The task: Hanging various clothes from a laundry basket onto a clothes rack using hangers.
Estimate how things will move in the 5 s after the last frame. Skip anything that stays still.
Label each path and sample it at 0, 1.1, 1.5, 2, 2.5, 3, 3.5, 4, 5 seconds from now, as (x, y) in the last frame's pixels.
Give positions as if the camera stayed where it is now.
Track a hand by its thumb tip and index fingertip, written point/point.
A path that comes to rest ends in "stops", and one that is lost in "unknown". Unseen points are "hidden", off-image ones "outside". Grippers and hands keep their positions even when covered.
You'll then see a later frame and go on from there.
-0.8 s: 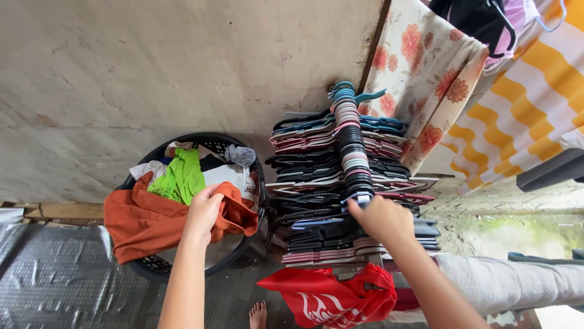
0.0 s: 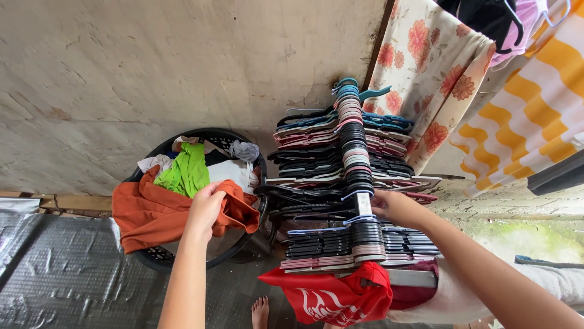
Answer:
rust-orange T-shirt: (173, 216) (167, 217) (172, 215) (158, 221) (191, 214) (184, 209) (199, 205) (202, 201) (161, 149)
black plastic hanger: hidden (349, 195) (353, 195) (428, 181) (443, 174) (484, 166) (489, 182) (367, 96) (112, 55)
left hand: (224, 192)/(231, 183) (226, 194)/(234, 186) (224, 193)/(233, 184) (229, 186)/(231, 178) (232, 157)/(227, 151) (234, 158)/(231, 157) (235, 158)/(233, 158) (236, 132)/(231, 135) outside
right hand: (369, 211)/(367, 204) (376, 203)/(370, 192) (380, 202)/(376, 192) (439, 181)/(434, 177) (446, 171)/(444, 172) (494, 160)/(492, 163) (503, 183)/(498, 183) (371, 112)/(361, 104) (120, 65)/(159, 72)

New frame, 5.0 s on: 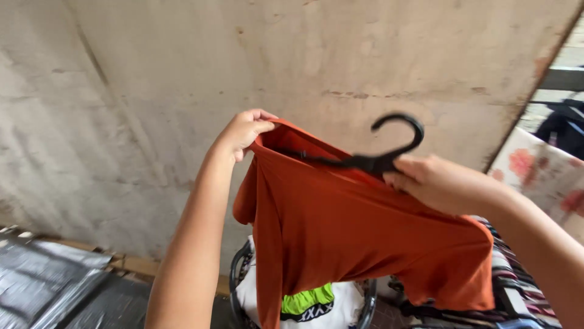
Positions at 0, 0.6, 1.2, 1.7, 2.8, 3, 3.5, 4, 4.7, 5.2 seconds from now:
rust-orange T-shirt: (351, 228) outside hidden hidden outside outside outside outside outside outside
black plastic hanger: (374, 164) outside hidden hidden hidden outside outside outside outside outside
left hand: (272, 122)/(277, 119) outside unknown
right hand: (389, 173)/(402, 178) outside unknown

